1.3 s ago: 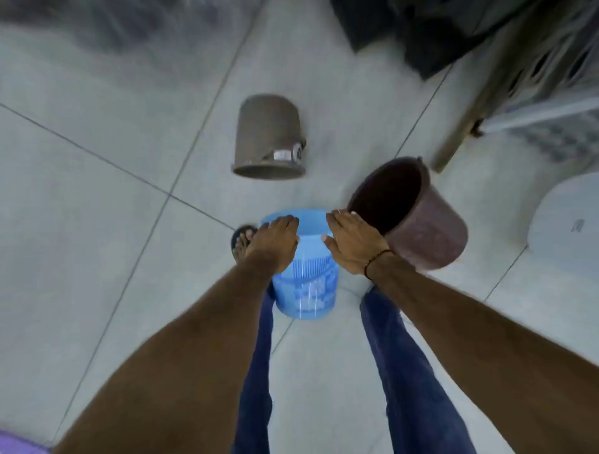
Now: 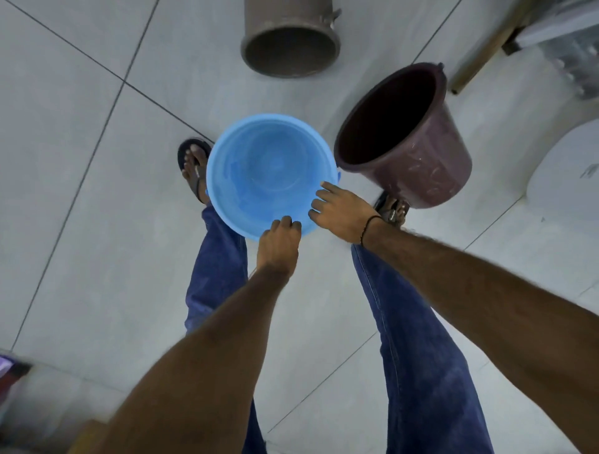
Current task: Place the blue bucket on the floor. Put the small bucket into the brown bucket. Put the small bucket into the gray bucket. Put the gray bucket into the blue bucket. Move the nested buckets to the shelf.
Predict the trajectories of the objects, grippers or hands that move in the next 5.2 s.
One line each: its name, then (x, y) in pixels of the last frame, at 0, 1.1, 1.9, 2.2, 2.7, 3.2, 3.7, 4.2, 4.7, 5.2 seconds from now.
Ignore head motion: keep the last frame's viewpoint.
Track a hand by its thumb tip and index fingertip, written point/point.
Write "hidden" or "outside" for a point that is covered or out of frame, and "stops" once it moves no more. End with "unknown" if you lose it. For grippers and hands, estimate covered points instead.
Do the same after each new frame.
blue plastic bucket: (272, 175) (273, 179) (273, 179) (273, 179) (273, 179) (273, 179) (273, 179) (273, 179) (257, 164) (335, 111)
dark brown plastic bucket: (403, 137) (477, 91) (462, 135) stops
small gray bucket: (290, 36) (290, 36) (290, 36) (316, 9) outside outside (274, 165) (289, 171) (275, 147) (293, 75)
left hand: (286, 242)/(291, 236) (448, 162)/(458, 155) (421, 26)/(427, 31) (385, 1)/(392, 24) outside (212, 19)/outside (267, 295)/(271, 272) (272, 254)/(274, 238) (253, 231)/(259, 215) (317, 236)/(327, 216)
right hand: (330, 211)/(320, 209) (480, 165)/(480, 161) (408, 105)/(401, 109) (346, 34)/(352, 46) (328, 16)/(327, 1) (379, 26)/(339, 9) (352, 234)/(325, 231) (307, 229)/(307, 224) (309, 210)/(296, 205) (445, 198)/(404, 192)

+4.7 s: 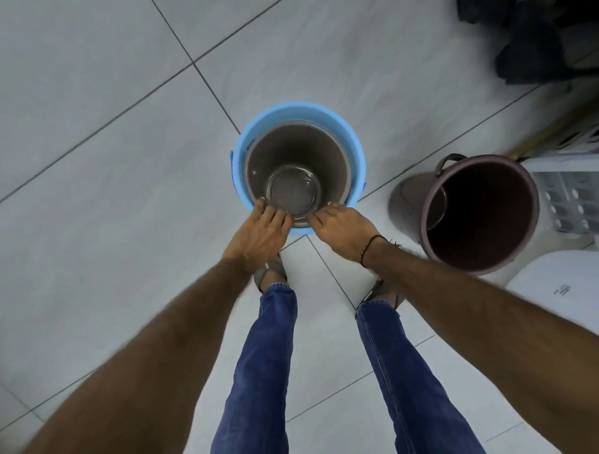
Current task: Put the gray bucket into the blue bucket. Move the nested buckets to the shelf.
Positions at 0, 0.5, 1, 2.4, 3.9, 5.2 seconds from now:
blue plastic bucket: (299, 167) (442, 110) outside (497, 253) outside hidden
dark brown plastic bucket: (470, 213) (470, 213) hidden hidden (511, 306) hidden
small gray bucket: (298, 173) (524, 98) outside (536, 268) outside hidden
left hand: (269, 227)/(281, 215) (395, 211)/(403, 200) (571, 321)/(573, 309) (466, 222)/(442, 234) outside/(565, 182) unknown
right hand: (332, 226)/(319, 217) (514, 220)/(476, 203) outside (561, 283)/(536, 291) outside unknown

